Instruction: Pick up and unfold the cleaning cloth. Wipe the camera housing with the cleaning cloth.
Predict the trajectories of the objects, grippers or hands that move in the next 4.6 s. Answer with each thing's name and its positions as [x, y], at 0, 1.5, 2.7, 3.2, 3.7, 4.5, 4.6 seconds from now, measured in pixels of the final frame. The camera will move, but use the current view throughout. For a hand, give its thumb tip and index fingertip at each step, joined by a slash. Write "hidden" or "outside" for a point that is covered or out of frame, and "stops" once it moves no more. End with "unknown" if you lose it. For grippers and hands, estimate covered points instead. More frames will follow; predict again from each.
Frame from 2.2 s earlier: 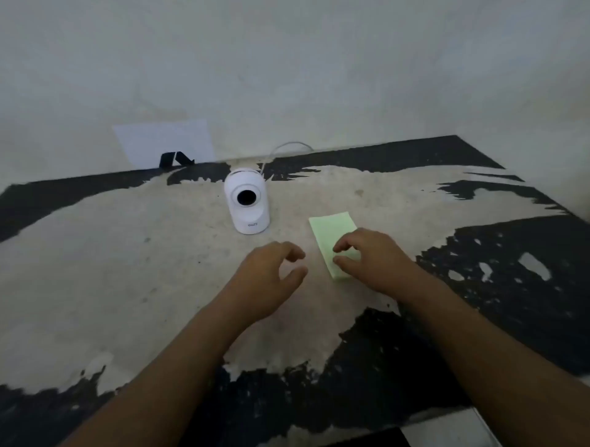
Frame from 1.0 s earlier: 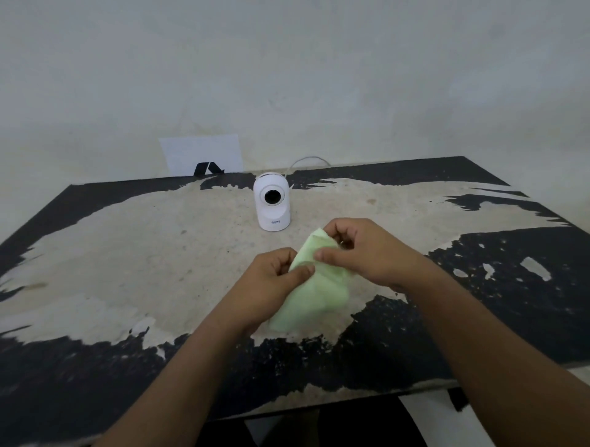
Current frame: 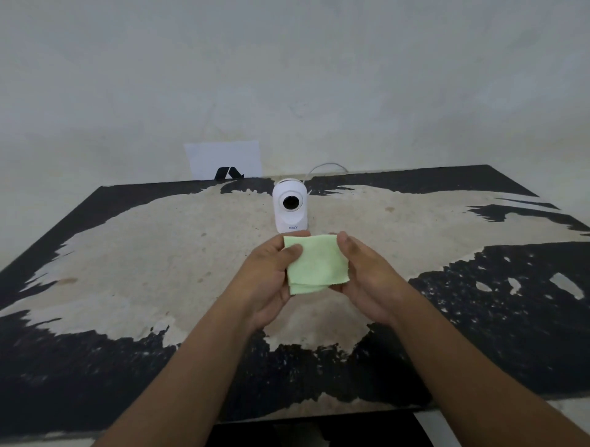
light green cleaning cloth: [316, 263] [309, 202] [308, 212] [296, 231] [248, 219] [273, 195] [274, 210]
left hand: [301, 249]/[314, 239] [298, 227]/[276, 205] [299, 228]/[275, 207] [269, 212]/[259, 199] [247, 212]/[250, 215] [284, 207]/[287, 190] [284, 215]/[289, 196]
right hand: [335, 235]/[318, 242] [295, 192]/[297, 198] [295, 214]/[298, 201] [308, 224]/[292, 224] [310, 194]/[306, 184] [298, 189]/[300, 182] [298, 190]/[300, 182]

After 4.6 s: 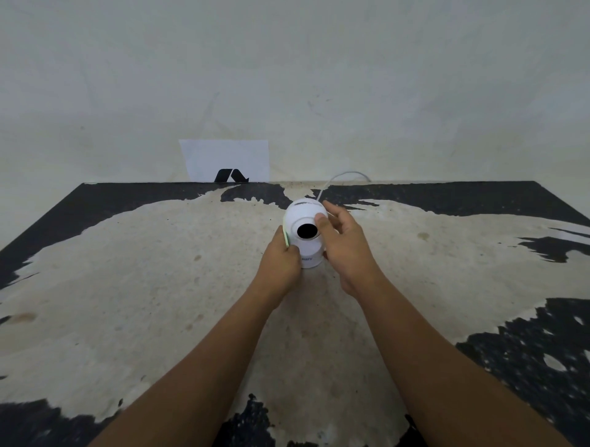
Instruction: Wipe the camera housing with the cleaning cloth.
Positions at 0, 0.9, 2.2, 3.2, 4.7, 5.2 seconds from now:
light green cleaning cloth: [286, 236] [287, 213] [302, 189] hidden [336, 256] [313, 277]
left hand: [298, 245]/[304, 219] [294, 232]/[301, 208] [312, 252]/[289, 210] [309, 250]/[291, 221] [312, 258]/[289, 225] [310, 258]/[308, 260]
right hand: [318, 214]/[320, 202] [319, 214]/[321, 202] [314, 190]/[313, 191] [284, 221]/[297, 197] [335, 249]/[326, 253] [315, 255]/[309, 256]

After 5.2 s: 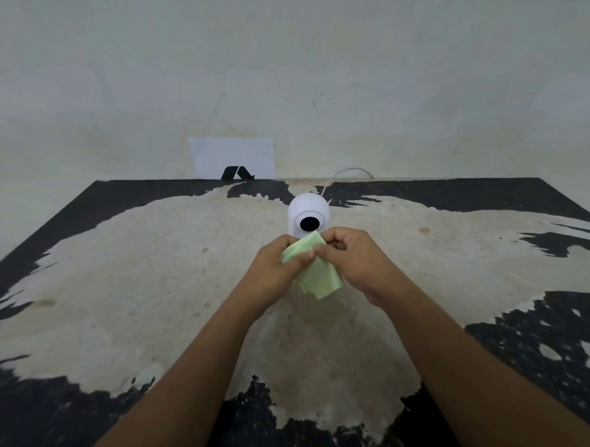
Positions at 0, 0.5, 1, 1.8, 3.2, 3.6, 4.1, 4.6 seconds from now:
light green cleaning cloth: [314, 267] [299, 244] [307, 253] [305, 250] [316, 271] [316, 253] [289, 258] [318, 250]
left hand: [311, 250]/[310, 252] [291, 229]/[286, 234] [309, 234]/[285, 217] [299, 238]/[289, 217] [302, 253]/[306, 263] [294, 197]/[300, 201] [295, 200]/[297, 206] [295, 200]/[296, 205]
right hand: [316, 246]/[310, 247] [319, 194]/[314, 197] [318, 196]/[316, 195] [319, 196]/[316, 196] [318, 273]/[324, 272] [318, 252]/[332, 245] [296, 258]/[325, 228] [318, 247]/[321, 230]

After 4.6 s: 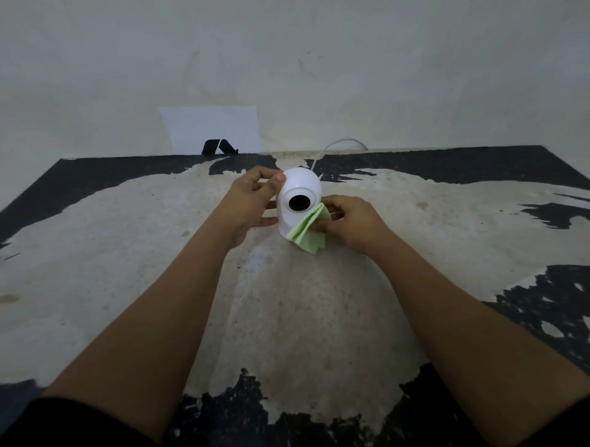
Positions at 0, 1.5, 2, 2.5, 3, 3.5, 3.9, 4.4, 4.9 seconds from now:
light green cleaning cloth: [309, 229] [310, 239] [303, 219] [293, 205] [319, 220] [293, 205] [314, 219] [292, 209] [314, 212]
left hand: [281, 175]/[284, 181] [281, 176]/[286, 179] [293, 229]/[284, 211] [279, 192]/[277, 189] [315, 210]/[285, 170] [289, 192]/[287, 172] [316, 209]/[286, 172] [292, 198]/[282, 174] [317, 194]/[285, 177]
right hand: [309, 227]/[312, 207] [318, 233]/[326, 239] [308, 210]/[306, 216] [310, 168]/[304, 167] [307, 173]/[305, 170] stops

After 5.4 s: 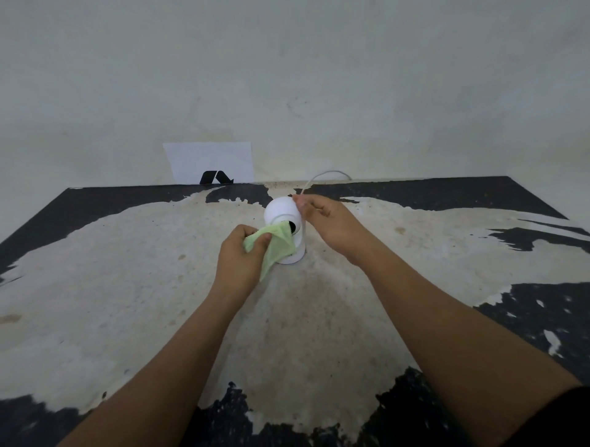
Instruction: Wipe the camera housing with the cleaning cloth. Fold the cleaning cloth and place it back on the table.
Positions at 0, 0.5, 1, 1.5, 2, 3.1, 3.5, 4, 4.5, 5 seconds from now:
light green cleaning cloth: [274, 245] [289, 188] [280, 192] [298, 198] [277, 195] [314, 252] [330, 304] [350, 328] [348, 305] [399, 295]
left hand: [267, 235]/[263, 243] [260, 171]/[261, 180] [277, 199]/[252, 188] [273, 200]/[255, 198] [273, 201]/[258, 202] [273, 203]/[255, 201] [330, 269]/[334, 258] [340, 289]/[350, 285] [331, 251]/[339, 255] [380, 316]/[382, 312]
right hand: [297, 200]/[289, 198] [301, 174]/[304, 175] [279, 193]/[279, 195] [303, 184]/[277, 211] [294, 156]/[271, 196] [322, 247]/[312, 242] [325, 280]/[336, 257] [343, 301]/[348, 287] [368, 313]/[375, 307] [386, 250]/[387, 247]

